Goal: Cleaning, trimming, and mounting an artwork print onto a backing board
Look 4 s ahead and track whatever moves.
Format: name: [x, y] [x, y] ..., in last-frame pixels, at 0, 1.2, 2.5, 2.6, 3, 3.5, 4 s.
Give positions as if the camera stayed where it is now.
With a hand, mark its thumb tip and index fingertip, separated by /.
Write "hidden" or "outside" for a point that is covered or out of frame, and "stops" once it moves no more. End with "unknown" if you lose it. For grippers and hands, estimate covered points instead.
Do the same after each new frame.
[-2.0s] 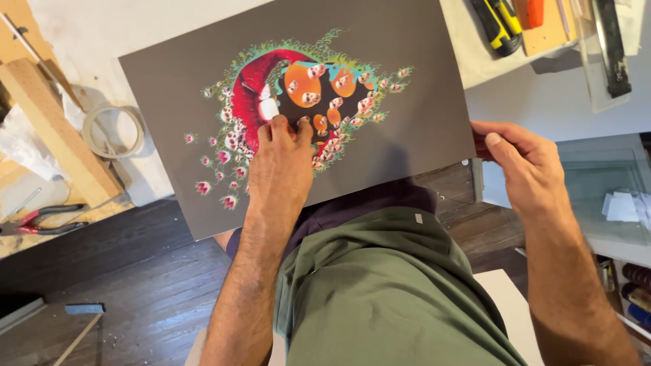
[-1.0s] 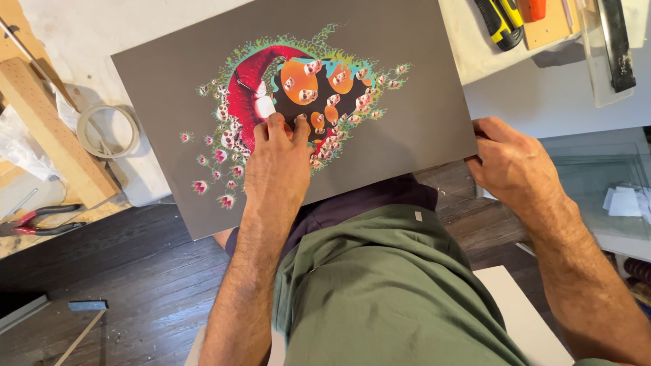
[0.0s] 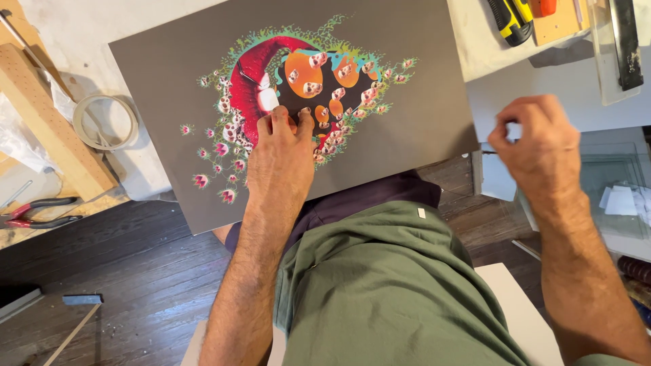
right hand: [502, 124]/[501, 122] [478, 154]/[473, 128] [485, 144]/[495, 162] [486, 144]/[495, 162] [480, 146]/[487, 157] [477, 147]/[488, 151] [478, 137]/[491, 147]

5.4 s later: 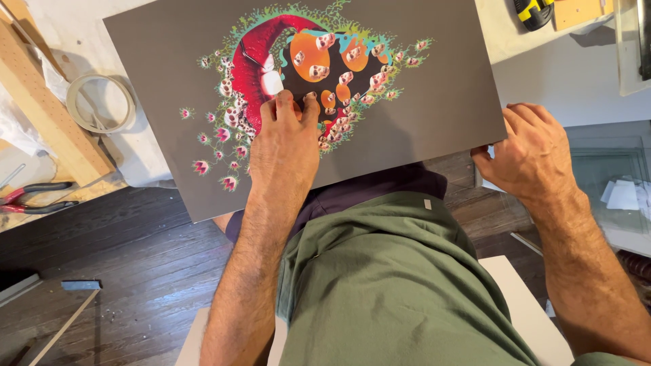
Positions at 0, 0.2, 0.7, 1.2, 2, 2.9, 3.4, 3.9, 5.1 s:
large white paper towel: hidden hidden hidden hidden hidden outside [19, 49] outside hidden
crumpled off-white tissue: hidden hidden hidden hidden hidden hidden hidden [58, 34] [135, 14]
long wooden block: [50, 107] [50, 107] [50, 107] [50, 107] [50, 107] [50, 107] [38, 102] [26, 98] [26, 98]
left hand: [299, 132]/[307, 97] [298, 133]/[306, 96] [297, 134]/[306, 96] [298, 136]/[306, 98] [315, 118]/[307, 101] [307, 109]/[302, 82] [337, 110]/[344, 91] [316, 119]/[313, 99] [311, 128]/[306, 105]
right hand: [485, 136]/[494, 134] [486, 132]/[497, 143] [508, 100]/[509, 102] [472, 83]/[475, 100] [365, 73]/[365, 62] [18, 115]/[29, 112] unknown

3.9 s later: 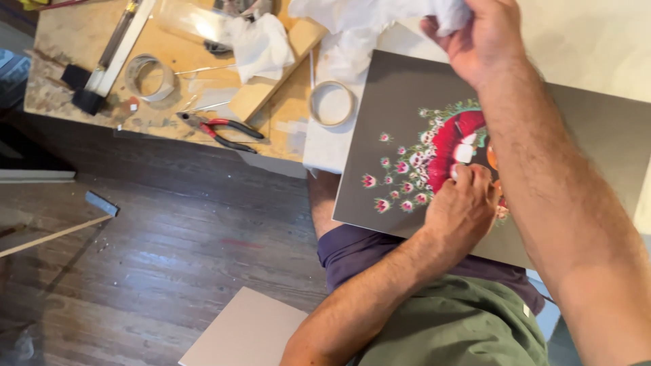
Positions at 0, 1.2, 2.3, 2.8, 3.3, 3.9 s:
large white paper towel: [402, 10] hidden [610, 283] [639, 269] [589, 262] [608, 291]
crumpled off-white tissue: [346, 46] [405, 63] stops
left hand: [483, 197]/[484, 181] [477, 201]/[483, 183] [471, 215]/[488, 183] [471, 216]/[489, 183] [480, 214]/[489, 184] [476, 215]/[490, 184]

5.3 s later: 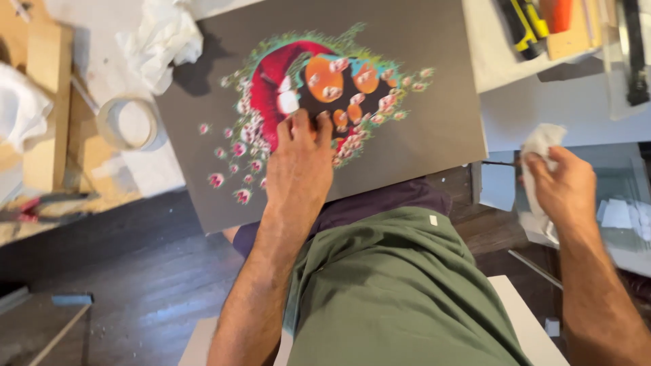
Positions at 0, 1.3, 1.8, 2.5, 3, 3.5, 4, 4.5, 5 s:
gray artwork print with red lips: [316, 104] [316, 104] [316, 104] [299, 115] [331, 102] [315, 99] [313, 101] [317, 99] [299, 112]
large white paper towel: [539, 171] [321, 201] [344, 230] [325, 249] [423, 207] [385, 214] [380, 208] [410, 195] [305, 271]
crumpled off-white tissue: [163, 41] [142, 50] [139, 251] [193, 285] [203, 273] [211, 268] [218, 265] [219, 262] [179, 281]
left hand: [324, 148]/[319, 116] [154, 55]/[139, 37] [118, 226]/[132, 220] [187, 232]/[194, 246] [201, 233]/[208, 244] [210, 225]/[218, 235] [210, 224]/[213, 243] [218, 218]/[229, 232] [190, 240]/[197, 236]
right hand: [527, 155]/[534, 169] [365, 204]/[346, 202] [339, 211]/[327, 216] [306, 256]/[299, 244] [421, 181]/[408, 185] [393, 186]/[393, 189] [395, 175]/[393, 186] [417, 177]/[421, 171] [280, 252]/[276, 240]

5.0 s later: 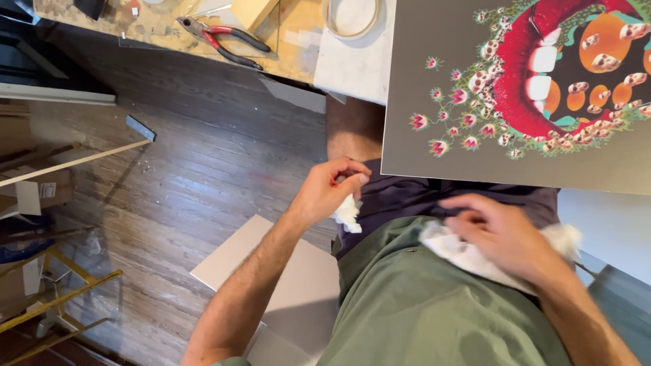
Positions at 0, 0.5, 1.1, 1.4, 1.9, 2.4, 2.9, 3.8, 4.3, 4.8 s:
gray artwork print with red lips: [578, 75] [578, 75] [576, 79] [580, 74] [570, 77] [570, 78] [563, 78] [571, 76] [567, 79] [565, 79]
large white paper towel: [478, 254] [450, 241] [433, 237] [426, 227] [419, 226] [414, 227] [413, 226] [427, 220] stops
crumpled off-white tissue: [348, 213] [359, 212] [367, 214] [362, 203] [353, 211] [353, 212] [355, 206] [349, 147] stops
left hand: [364, 178]/[369, 176] [374, 176]/[379, 160] [395, 175]/[407, 151] [390, 158]/[411, 141] [372, 175]/[383, 167] [372, 175]/[383, 167] [375, 168]/[377, 159] [377, 168]/[381, 168] stops
right hand: [454, 224]/[444, 211] [426, 216]/[422, 186] [405, 201]/[405, 168] [398, 169]/[408, 161] [388, 165]/[393, 163] [389, 165]/[392, 167] [394, 164]/[395, 165] [407, 158]/[411, 157] [410, 153]/[408, 152] [403, 151]/[409, 148]

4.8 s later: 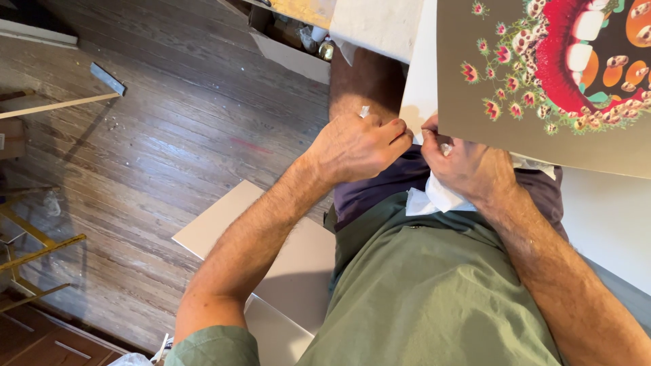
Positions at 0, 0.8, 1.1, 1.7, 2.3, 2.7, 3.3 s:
large white paper towel: [441, 196] [440, 197] [440, 205] [455, 212] [421, 174] [427, 163] [407, 173]
crumpled off-white tissue: [364, 112] [366, 103] [338, 150] [341, 153] [371, 175] [384, 189] [361, 186]
left hand: [388, 139]/[399, 138] [403, 125]/[402, 120] [332, 105]/[344, 100] [349, 114]/[347, 115] [395, 137]/[403, 137] [402, 143]/[399, 144] [373, 144]/[377, 146]
right hand: [425, 118]/[435, 114] [427, 123]/[432, 118] [427, 147]/[424, 142] [465, 224]/[457, 212] [412, 134]/[410, 126] [455, 176]/[460, 154] [507, 172]/[506, 166]

